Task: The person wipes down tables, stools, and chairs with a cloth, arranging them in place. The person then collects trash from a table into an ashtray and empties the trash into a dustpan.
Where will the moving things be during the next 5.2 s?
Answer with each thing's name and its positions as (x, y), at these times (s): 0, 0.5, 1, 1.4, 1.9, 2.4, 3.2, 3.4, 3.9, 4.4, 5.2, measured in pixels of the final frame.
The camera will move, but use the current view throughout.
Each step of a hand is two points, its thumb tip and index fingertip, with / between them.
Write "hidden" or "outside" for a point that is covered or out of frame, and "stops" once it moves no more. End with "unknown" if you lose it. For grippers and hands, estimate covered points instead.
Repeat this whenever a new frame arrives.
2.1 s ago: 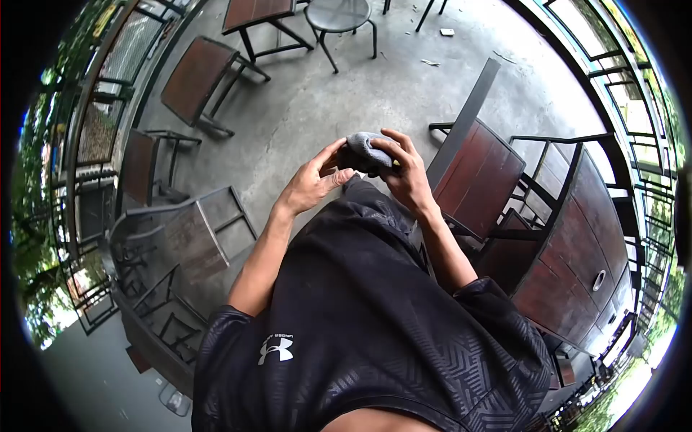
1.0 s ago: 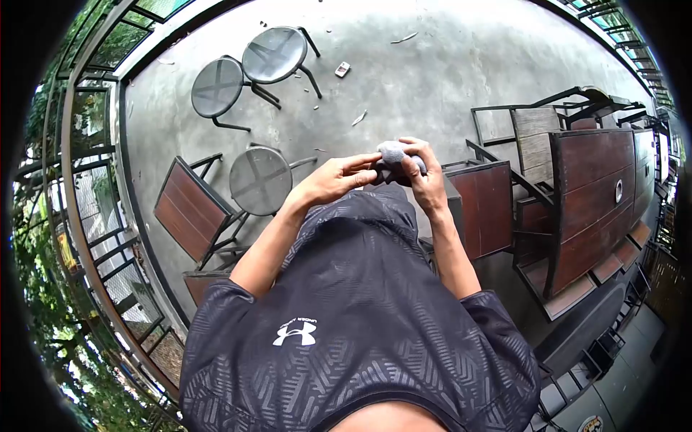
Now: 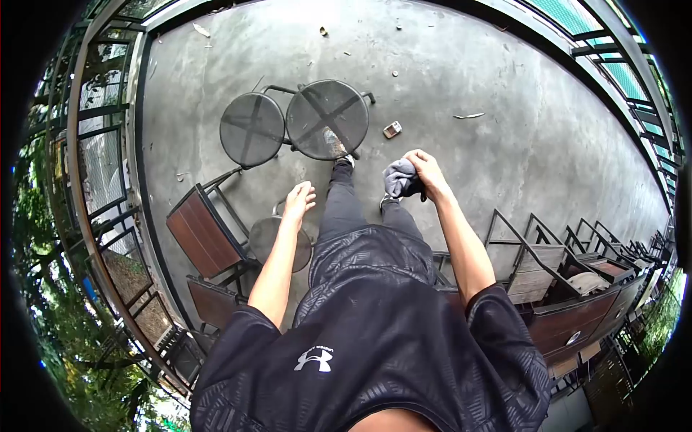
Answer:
gray cleaning cloth: (401, 180) (368, 149) (363, 146) (406, 92) (486, 51) (504, 49) (495, 31) (444, 45) (300, 122) (279, 125) (356, 32)
round black mesh stool: (327, 120) (327, 119) (333, 124) (368, 75) (445, 33) (471, 29) (474, 13) stops
round black mesh stool: (252, 129) (252, 129) (252, 129) (252, 129) (252, 129) (252, 129) (252, 129) (252, 129) (252, 129) (255, 128) (325, 17)
left hand: (308, 184)/(310, 183) (296, 92)/(287, 85) (295, 99)/(290, 96) (323, 56)/(318, 47) (416, 8)/(411, 1) (452, 6)/outside (426, 8)/(415, 4) (359, 37)/(354, 38) (223, 148)/(217, 153) (221, 139)/(223, 143) (285, 7)/(283, 11)
right hand: (406, 156)/(404, 162) (371, 130)/(380, 132) (363, 128)/(373, 129) (403, 73)/(409, 78) (488, 36)/(490, 41) (506, 36)/(507, 40) (500, 19)/(507, 21) (443, 30)/(446, 31) (289, 108)/(299, 101) (271, 113)/(287, 108) (360, 16)/(368, 20)

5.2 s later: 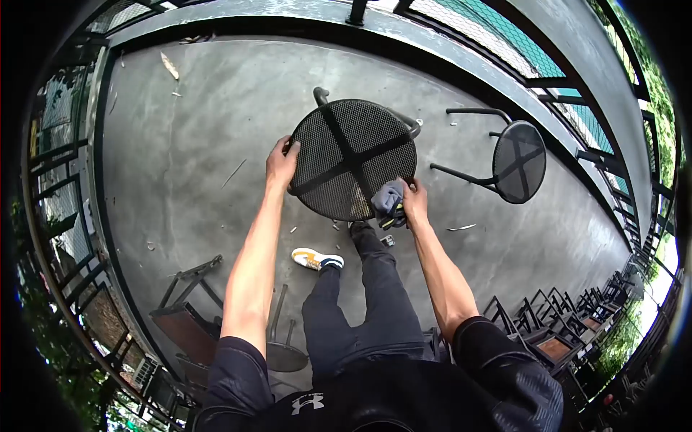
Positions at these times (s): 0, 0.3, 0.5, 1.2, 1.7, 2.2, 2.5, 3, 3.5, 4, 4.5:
gray cleaning cloth: (390, 203) (426, 172) (429, 159) (412, 155) (238, 245) (183, 325) (186, 342) (172, 351) (193, 368) (216, 367) (215, 368)
round black mesh stool: (351, 160) (393, 130) (396, 120) (392, 112) (388, 131) stops
left hand: (296, 141)/(291, 136) (347, 107)/(341, 105) (348, 96)/(341, 95) (307, 167)/(302, 164) (256, 300)/(261, 298) (233, 334)/(239, 327) (235, 345)/(241, 336) (214, 344)/(223, 336) (214, 340)/(227, 333) (217, 342)/(225, 330) (217, 345)/(225, 333)
right hand: (401, 180)/(408, 179) (437, 151)/(436, 153) (441, 137)/(440, 141) (422, 129)/(425, 131) (218, 225)/(224, 218) (168, 321)/(170, 315) (175, 341)/(176, 335) (168, 355)/(166, 348) (195, 367)/(189, 368) (219, 364)/(221, 368) (216, 363)/(219, 369)

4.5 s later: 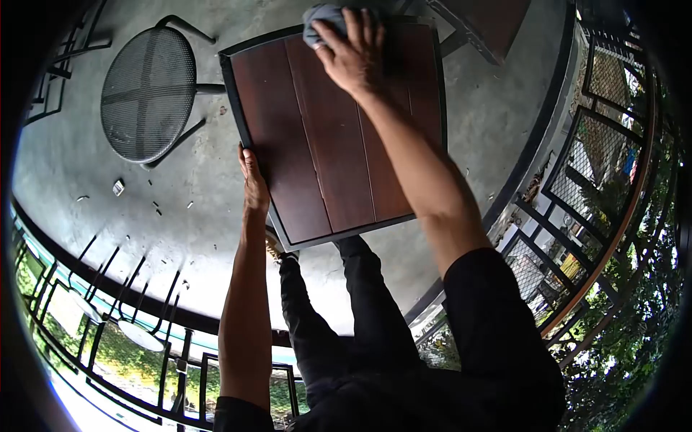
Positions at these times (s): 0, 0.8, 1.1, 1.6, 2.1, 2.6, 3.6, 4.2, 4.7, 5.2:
gray cleaning cloth: (333, 26) (427, 190) (402, 201) (307, 236) (270, 136) (324, 40) (447, 129) (385, 224) (313, 322) (242, 358)
small square red-brown wooden table: (337, 132) (337, 132) (337, 132) (337, 132) (337, 132) (337, 132) (347, 133) (293, 228) (228, 339) (225, 372)
left hand: (245, 154)/(243, 145) (240, 150)/(254, 143) (238, 153)/(256, 141) (222, 205)/(243, 188) (242, 247)/(258, 242) (225, 183)/(238, 173) (246, 152)/(256, 153) (226, 263)/(234, 252) (208, 366)/(213, 351) (221, 391)/(227, 383)
right hand: (318, 45)/(317, 22) (413, 208)/(416, 191) (383, 214)/(390, 198) (300, 256)/(288, 241) (252, 159)/(246, 134) (310, 62)/(339, 21) (440, 116)/(432, 118) (428, 193)/(429, 180) (291, 329)/(303, 293) (235, 364)/(236, 348)

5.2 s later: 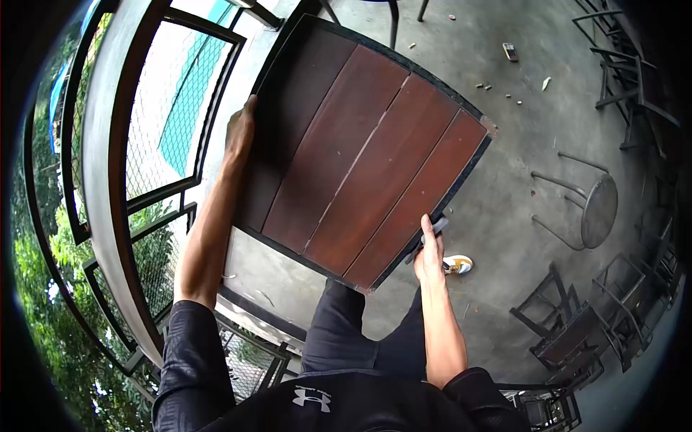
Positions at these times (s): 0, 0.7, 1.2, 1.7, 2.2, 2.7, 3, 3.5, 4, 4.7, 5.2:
gray cleaning cloth: (431, 232) (354, 170) (364, 177) (461, 199) (562, 262) (589, 283) (593, 275) (593, 234) (611, 217) (608, 183) (597, 212)
small square red-brown wooden table: (357, 153) (292, 133) (304, 171) stops
left hand: (253, 96)/(258, 111) (213, 102)/(221, 121) (237, 92)/(231, 86) (438, 166)/(427, 159) (568, 247)/(563, 250) (597, 281)/(590, 281) (604, 250)/(595, 240) (603, 189)/(599, 175) (599, 188)/(598, 175) (603, 163)/(590, 173) (610, 172)/(597, 177)
right hand: (427, 219)/(425, 210) (338, 155)/(350, 157) (364, 172)/(374, 172) (458, 226)/(471, 199) (559, 287)/(577, 271) (587, 294)/(603, 290) (594, 278)/(602, 282) (597, 228)/(604, 234) (614, 207)/(620, 214) (609, 178)/(617, 181) (598, 208)/(607, 209)

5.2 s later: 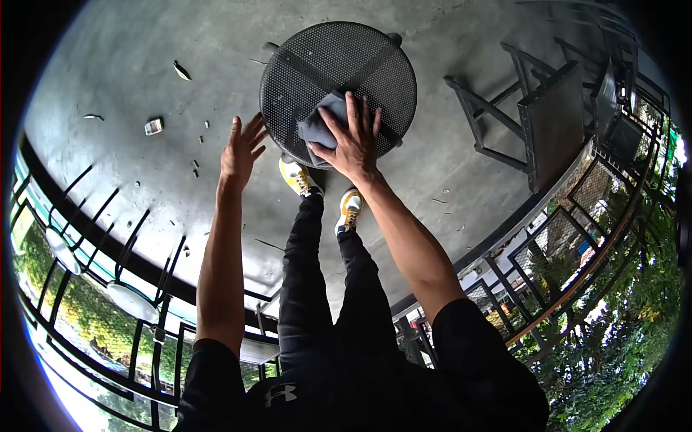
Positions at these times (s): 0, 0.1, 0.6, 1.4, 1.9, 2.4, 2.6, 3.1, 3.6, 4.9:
gray cleaning cloth: (327, 125) (329, 129) (335, 131) (339, 252) (348, 320) (369, 352) (373, 359) (360, 366) (344, 359) (367, 373)
round black mesh stool: (338, 94) (338, 94) (337, 96) (328, 248) (335, 340) (355, 379) (358, 387) (345, 392) (338, 382) (341, 401)
left hand: (236, 117)/(260, 114) (240, 118)/(259, 114) (263, 108)/(264, 100) (271, 276)/(262, 256) (296, 342)/(289, 326) (336, 373)/(328, 364) (347, 377)/(340, 368) (356, 375)/(352, 369) (347, 370)/(344, 366) (366, 383)/(362, 379)
right hand: (310, 145)/(321, 106) (315, 148)/(325, 108) (393, 80)/(415, 71) (389, 195)/(395, 165) (384, 296)/(384, 267) (380, 340)/(379, 319) (372, 355)/(369, 338) (333, 372)/(329, 361) (317, 366)/(314, 359) (379, 383)/(374, 373)

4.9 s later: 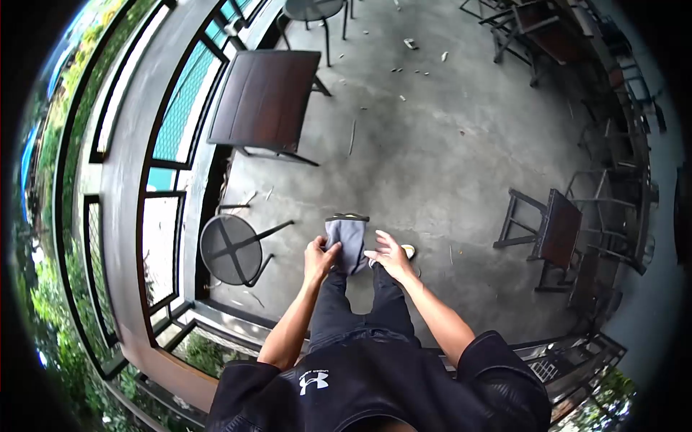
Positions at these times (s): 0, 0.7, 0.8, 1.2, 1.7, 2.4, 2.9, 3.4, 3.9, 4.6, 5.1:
gray cleaning cloth: (346, 242) (533, 277) (539, 280) (565, 267) (570, 266) (567, 254) (556, 243) (558, 222) (577, 208) (552, 251) (553, 266)
left hand: (337, 245)/(326, 244) (530, 278)/(522, 271) (541, 273)/(534, 267) (567, 218)/(561, 216) (580, 225)/(575, 224) (550, 202)/(547, 197) (558, 195)/(556, 187) (560, 192)/(554, 189) (559, 189)/(552, 190) (566, 198)/(558, 197) (570, 204)/(562, 199)
right hand: (368, 252)/(378, 233) (530, 284)/(529, 275) (538, 285)/(536, 278) (568, 269)/(564, 266) (573, 267)/(569, 277) (563, 257)/(568, 257) (552, 244)/(559, 244) (554, 221)/(561, 219) (574, 207)/(579, 207) (549, 248)/(554, 252) (557, 264)/(550, 264)

